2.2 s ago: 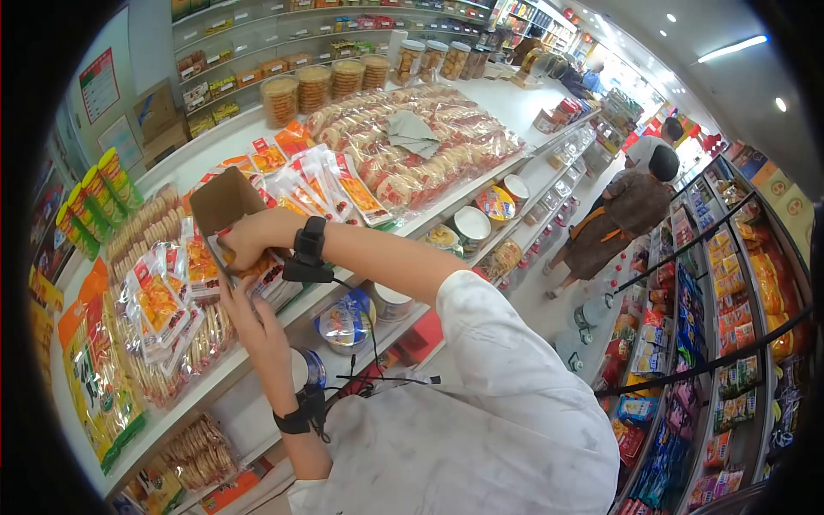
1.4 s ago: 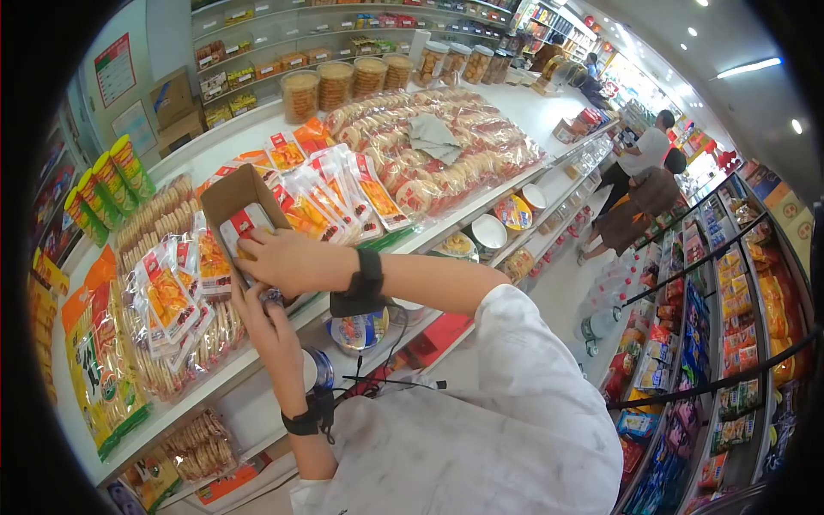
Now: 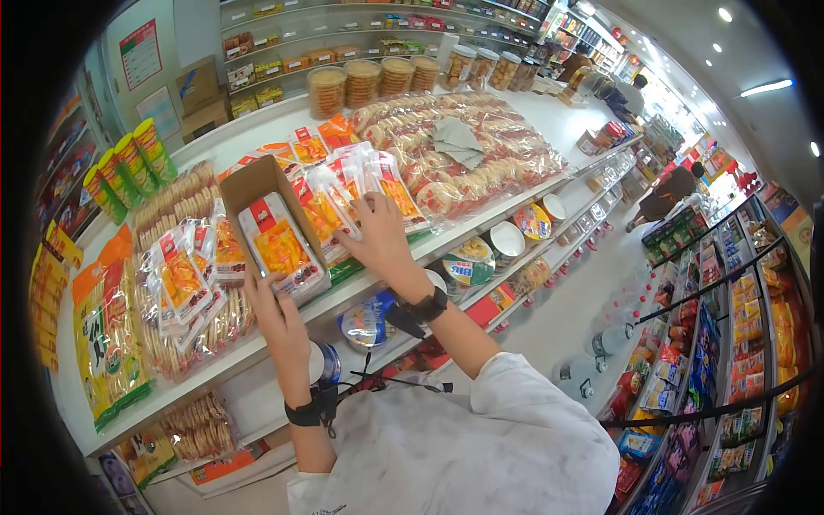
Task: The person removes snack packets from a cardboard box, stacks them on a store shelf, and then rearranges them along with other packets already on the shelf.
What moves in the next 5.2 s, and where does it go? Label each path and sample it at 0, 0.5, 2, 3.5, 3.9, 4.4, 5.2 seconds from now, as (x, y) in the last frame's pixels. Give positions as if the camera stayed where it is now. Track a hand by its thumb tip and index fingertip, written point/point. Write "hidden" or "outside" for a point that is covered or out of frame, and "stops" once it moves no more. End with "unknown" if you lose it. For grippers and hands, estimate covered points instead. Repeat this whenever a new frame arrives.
stack of orange-and-white snack packets: (335, 197) (329, 201) (292, 248) (291, 252) (300, 257) (294, 257) (310, 285)
left hand: (278, 292)/(280, 276) (281, 293)/(280, 275) (302, 303)/(287, 286) (320, 303)/(308, 281) (305, 311)/(300, 289) (279, 318)/(298, 296) (342, 317)/(259, 288)
right hand: (340, 239)/(354, 201) (332, 223)/(355, 184) (337, 270)/(329, 251) (331, 293)/(324, 247) (340, 268)/(337, 236) (353, 263)/(345, 232) (339, 304)/(339, 258)

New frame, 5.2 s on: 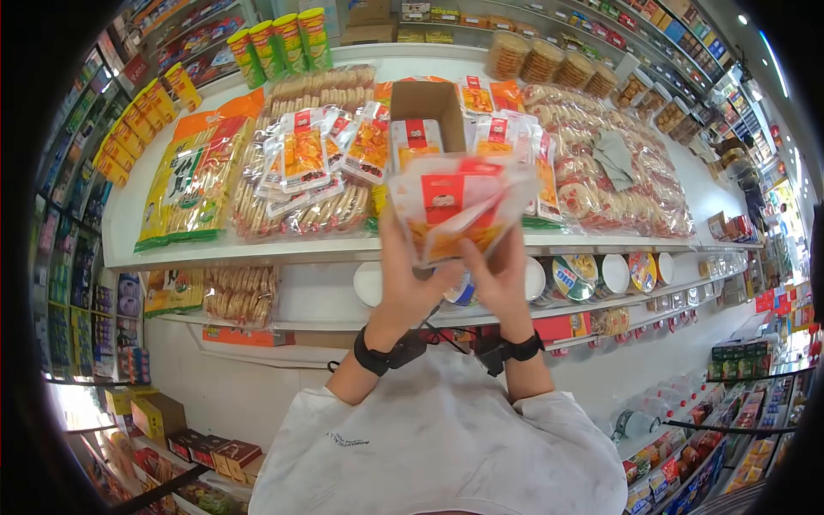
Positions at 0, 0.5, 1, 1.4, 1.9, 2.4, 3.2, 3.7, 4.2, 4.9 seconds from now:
small open cardboard box: (426, 129) (426, 129) (426, 129) (426, 129) (426, 129) (418, 154) (425, 151) stops
stack of orange-and-white snack packets: (457, 209) (397, 243) (392, 242) (397, 233) (492, 142) (428, 135) (416, 156) (424, 162) stops
left hand: (458, 258)/(390, 191) (375, 236)/(356, 210) (375, 235)/(357, 219) (387, 225)/(372, 204) (428, 217)/(408, 177) (431, 220)/(400, 174) (431, 221)/(429, 203) (429, 223)/(422, 209) (429, 224)/(419, 213) (431, 229)/(416, 214)
right hand: (459, 245)/(480, 203) (440, 280)/(436, 225) (443, 241)/(455, 221) (425, 272)/(425, 240) (494, 168)/(518, 148) (428, 144)/(453, 121) (425, 171)/(435, 151) (409, 168)/(415, 143) (436, 188)/(430, 141) (515, 175)/(529, 169)

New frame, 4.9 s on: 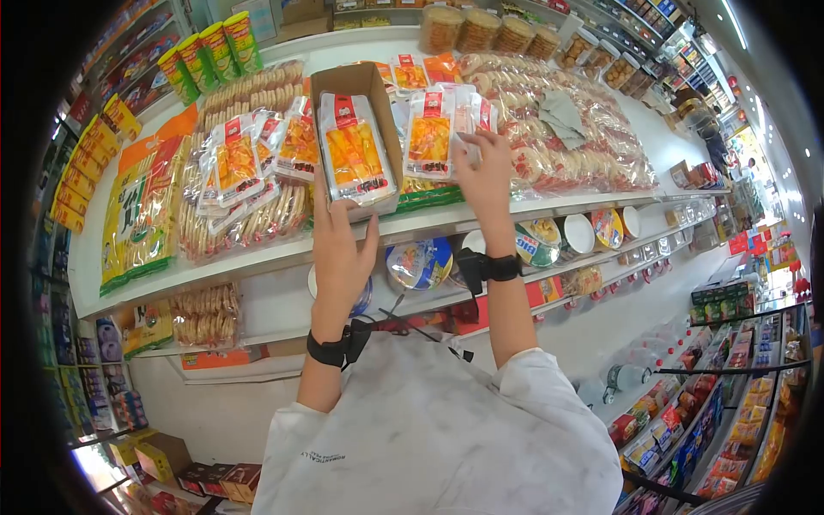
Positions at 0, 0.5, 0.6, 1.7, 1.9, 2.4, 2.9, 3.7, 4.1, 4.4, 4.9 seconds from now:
orange-and-white snack packet: (429, 134) (452, 100) (456, 100) (346, 146) (346, 146) (346, 146) (346, 146) (346, 146) hidden hidden hidden
orange-and-white snack packet: hidden (424, 139) (424, 139) (431, 139) (429, 140) (423, 166) (460, 175) (371, 116) (359, 138) stops
orange-and-white snack packet: hidden hidden hidden (446, 127) (446, 127) (446, 127) (446, 127) (446, 127) (445, 128) (430, 124) (432, 115)
left hand: (371, 218)/(353, 205) (359, 224)/(334, 177) (359, 223)/(328, 175) (392, 202)/(375, 169) (391, 204)/(375, 172) (388, 207)/(377, 174) (387, 207)/(379, 173) (394, 213)/(373, 148) (389, 201)/(371, 168) (384, 204)/(367, 168) (418, 216)/(431, 161)
right hand: (455, 147)/(470, 140) (460, 135)/(478, 125) (460, 134)/(483, 117) (454, 162)/(457, 156) (488, 148)/(486, 145) (417, 224)/(424, 178) (489, 201)/(497, 190) (398, 168)/(403, 138) (440, 163)/(453, 135) (459, 145)/(465, 130) (456, 166)/(473, 138)

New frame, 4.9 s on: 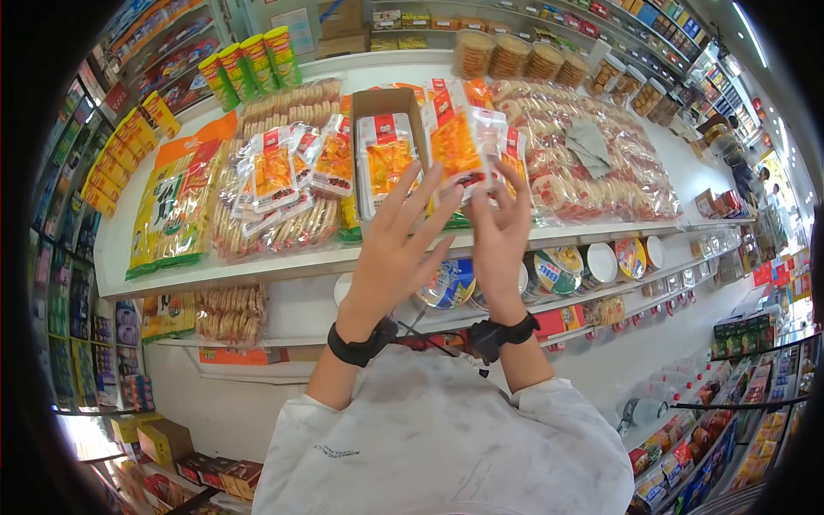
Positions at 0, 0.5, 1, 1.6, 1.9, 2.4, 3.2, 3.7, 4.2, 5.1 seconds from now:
orange-and-white snack packet: (456, 142) (383, 159) (387, 163) (387, 163) (387, 163) hidden hidden hidden hidden hidden
orange-and-white snack packet: (489, 136) (481, 147) (478, 146) (446, 137) (392, 168) (398, 168) (387, 157) stops
stack of orange-and-white snack packets: hidden hidden hidden hidden (478, 148) (478, 148) (478, 145) (487, 152) (489, 151) (514, 117)
left hand: (441, 236)/(454, 185) (413, 219)/(407, 190) (412, 225)/(409, 191) (423, 220)/(388, 162) (427, 232)/(413, 171) (427, 224)/(421, 185) (422, 224)/(404, 182) (421, 224)/(401, 185) (415, 222)/(402, 185) (385, 217)/(378, 184)
right hand: (479, 190)/(496, 165) (468, 175)/(484, 151) (489, 164)/(493, 154) (481, 176)/(491, 166) (427, 199)/(430, 178) (502, 183)/(511, 171) (448, 170)/(487, 151) (469, 174)/(509, 158) (474, 181)/(509, 162) (519, 155)/(525, 142)

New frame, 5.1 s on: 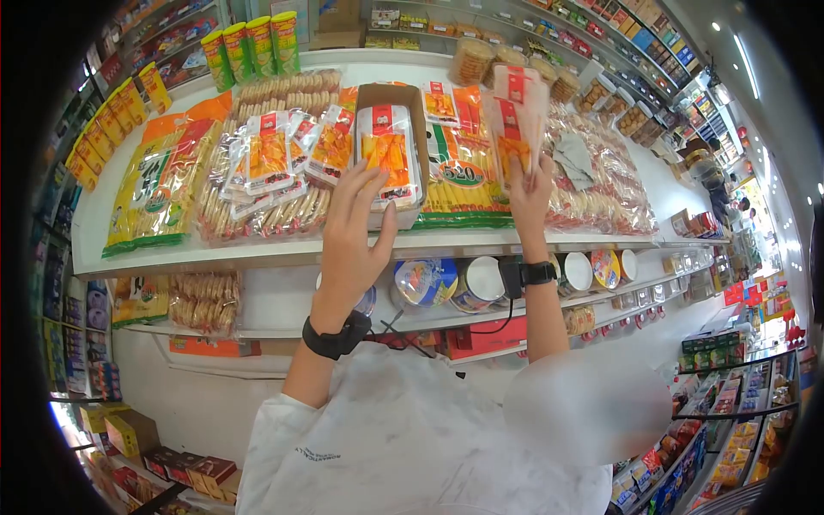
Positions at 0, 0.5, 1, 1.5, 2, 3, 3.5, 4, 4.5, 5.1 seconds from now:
stack of orange-and-white snack packets: (515, 126) (445, 151) (430, 208) (491, 197) (493, 192) (463, 233) (404, 221) (394, 220) (391, 218) (413, 138)
left hand: (387, 208)/(385, 175) (423, 247)/(394, 178) (411, 228)/(377, 194) (475, 214)/(464, 187) (487, 217)/(462, 162) (467, 255)/(455, 221) (424, 239)/(410, 188) (413, 226)/(363, 159) (408, 227)/(355, 160) (377, 208)/(352, 158)
right hand: (513, 162)/(519, 150) (438, 224)/(438, 195) (434, 244)/(471, 188) (464, 232)/(499, 193) (458, 227)/(499, 184) (450, 257)/(490, 206) (440, 246)/(474, 202) (436, 236)/(461, 203) (433, 233)/(458, 201) (419, 157)/(457, 125)

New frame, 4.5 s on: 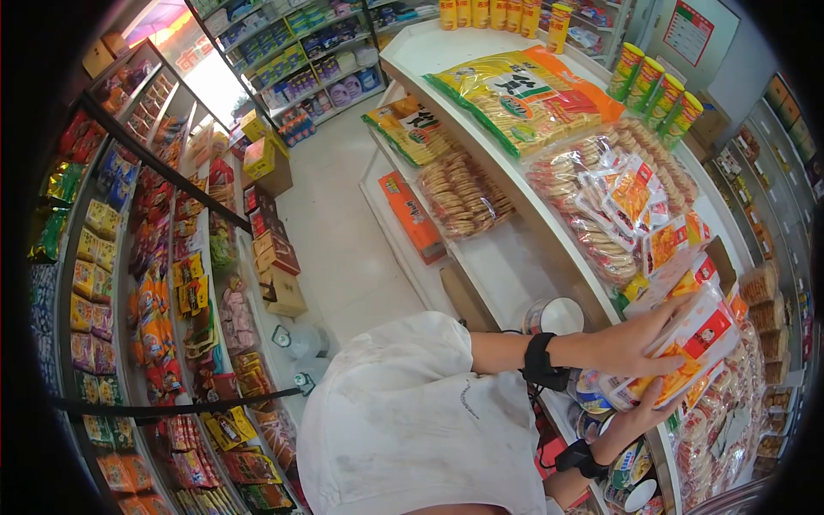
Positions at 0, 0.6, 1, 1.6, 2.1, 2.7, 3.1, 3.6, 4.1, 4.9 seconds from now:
stack of orange-and-white snack packets: (678, 353) (718, 319) (709, 297) (703, 296) (701, 299) (699, 302) (701, 301) (690, 295) (697, 295) (705, 300)
left hand: (676, 367)/(693, 293) (672, 333)/(699, 294) (660, 346)/(698, 303) (668, 348)/(707, 297) (675, 345)/(705, 302) (675, 333)/(705, 300) (679, 330)/(702, 297) (671, 327)/(690, 294) (670, 319)/(702, 280) (667, 317)/(695, 266)
right hand: (661, 378)/(683, 376) (709, 332)/(735, 337) (698, 311)/(721, 312) (696, 324)/(720, 310) (686, 331)/(704, 323) (681, 329)/(683, 334) (710, 299)/(722, 281) (691, 290)/(700, 275) (695, 291)/(711, 270) (712, 329)/(743, 315)

